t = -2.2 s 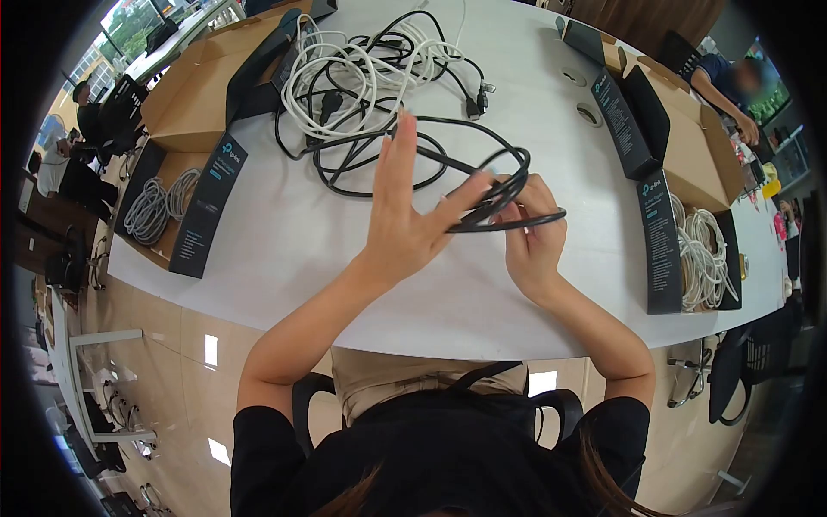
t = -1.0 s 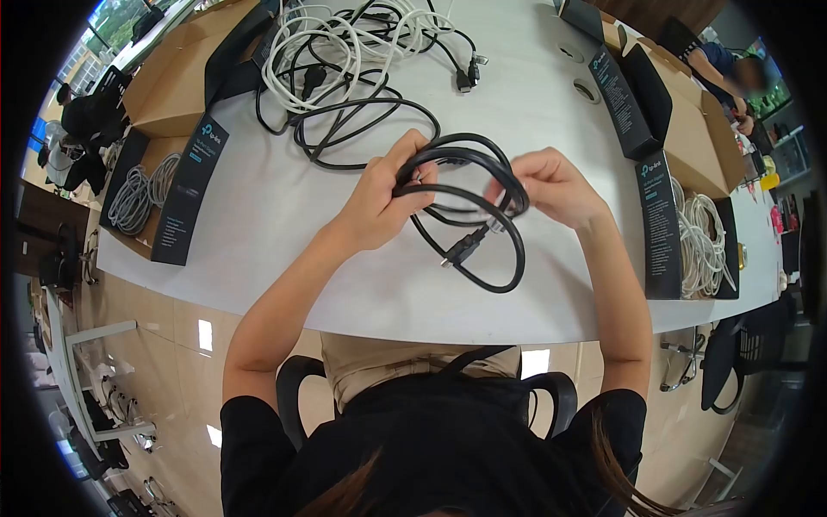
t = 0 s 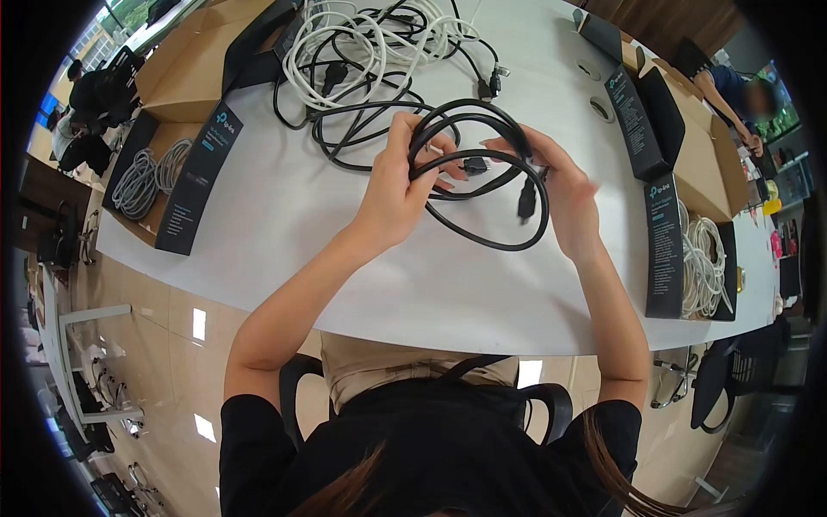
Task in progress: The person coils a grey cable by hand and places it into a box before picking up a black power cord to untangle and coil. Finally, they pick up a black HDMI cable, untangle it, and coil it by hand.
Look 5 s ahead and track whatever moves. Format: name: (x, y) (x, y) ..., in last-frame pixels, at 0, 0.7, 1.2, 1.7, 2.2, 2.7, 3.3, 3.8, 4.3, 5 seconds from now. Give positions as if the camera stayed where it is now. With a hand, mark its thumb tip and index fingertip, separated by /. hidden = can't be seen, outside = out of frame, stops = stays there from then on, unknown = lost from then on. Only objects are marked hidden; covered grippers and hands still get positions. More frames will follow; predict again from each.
black HDMI cable: (478, 168) (522, 151) (503, 150) (493, 183) (501, 168) (432, 121) (440, 124) (477, 139) (469, 138) (510, 189)
left hand: (432, 164)/(432, 138) (496, 221)/(477, 138) (461, 166)/(466, 130) (457, 162)/(471, 126) (459, 160)/(477, 153) (398, 118)/(414, 111) (398, 121)/(414, 112) (445, 147)/(464, 156) (467, 182)/(460, 159) (480, 218)/(492, 164)
right hand: (549, 162)/(515, 131) (583, 158)/(560, 155) (543, 159)/(568, 119) (511, 162)/(507, 152) (532, 159)/(557, 119) (514, 201)/(492, 185) (554, 150)/(550, 136) (468, 219)/(482, 208) (520, 169)/(544, 136) (556, 151)/(550, 181)

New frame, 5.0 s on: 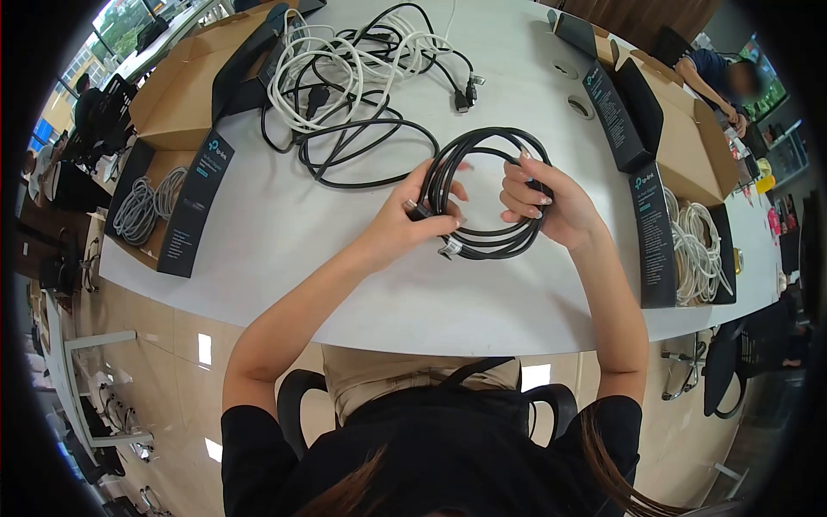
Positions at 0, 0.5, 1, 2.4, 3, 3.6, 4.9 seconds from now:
black HDMI cable: (485, 193) (480, 179) (469, 193) (366, 268) (380, 261) (391, 258) (315, 16)
left hand: (458, 223)/(466, 171) (446, 211)/(448, 166) (427, 199)/(444, 204) (352, 296)/(351, 282) (363, 291)/(356, 278) (383, 280)/(374, 278) (212, 83)/(202, 84)
right hand: (525, 152)/(523, 182) (546, 152)/(499, 125) (517, 161)/(491, 168) (399, 270)/(431, 270) (419, 258)/(440, 260) (445, 223)/(449, 243) outside

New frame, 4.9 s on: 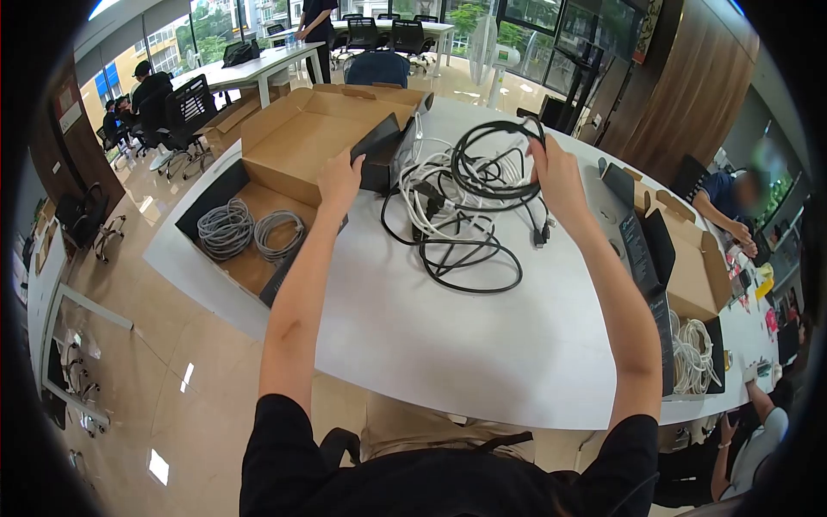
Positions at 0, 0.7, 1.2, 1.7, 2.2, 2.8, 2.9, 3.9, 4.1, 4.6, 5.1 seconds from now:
black HDMI cable: (498, 162) (371, 134) (369, 146) (370, 149) (372, 136) (583, 183) (599, 208) (567, 340) (547, 345) (521, 342) (504, 343)
black TP-Link cardboard box with hinged lid: (282, 185) (275, 184) (280, 181) (277, 179) (272, 179) (292, 185) (295, 185) (300, 206) stops
left hand: (363, 156)/(349, 150) (325, 175)/(323, 170) (325, 171)/(320, 166) (327, 172)/(327, 168) (327, 174)/(325, 167) (366, 170)/(366, 153) (366, 172)/(364, 153) (509, 306)/(528, 316) (490, 330)/(489, 312) (438, 299)/(428, 274) (486, 370)/(490, 330)
right hand: (532, 143)/(536, 156) (383, 116)/(391, 122) (379, 139)/(387, 124) (390, 149)/(393, 144) (380, 126)/(388, 117) (601, 160)/(606, 134) (614, 188)/(620, 157) (532, 394)/(520, 375) (534, 410)/(527, 398) (574, 340)/(576, 308) (515, 360)/(514, 323)

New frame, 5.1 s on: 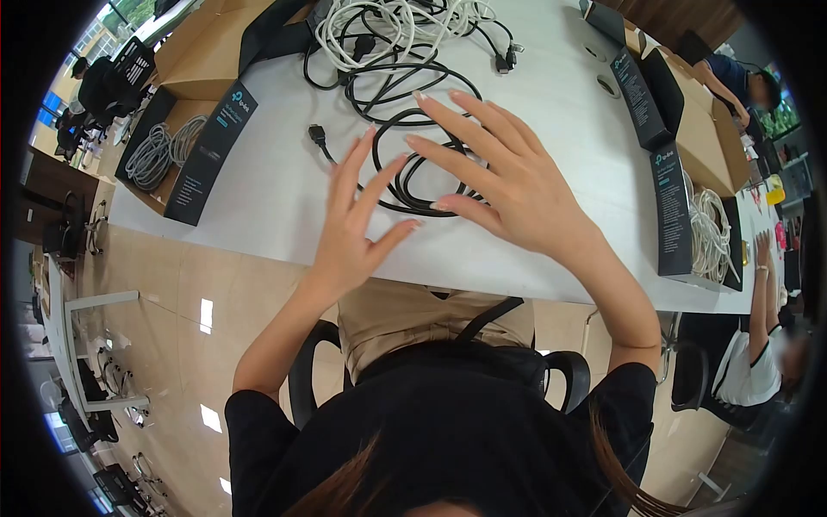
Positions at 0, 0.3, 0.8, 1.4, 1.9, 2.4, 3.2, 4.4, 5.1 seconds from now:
black HDMI cable: (420, 174) (451, 189) (464, 193) (479, 131) (490, 131) (471, 130) (467, 109) (469, 115) (411, 61)
left hand: (416, 223)/(407, 162) (422, 239)/(413, 221) (408, 228)/(398, 208) (313, 187)/(290, 150) (340, 166)/(333, 115) (281, 193)/(279, 193) (390, 121)/(420, 114) (448, 77)/(441, 72) outside/(375, 11)
right hand: (448, 202)/(426, 141) (493, 179)/(471, 145) (536, 184)/(513, 137) (673, 130)/(676, 100) (675, 149)/(676, 125) (624, 180)/(636, 159) (560, 15)/(545, 16) (552, 11)/outside (500, 44)/(501, 30)

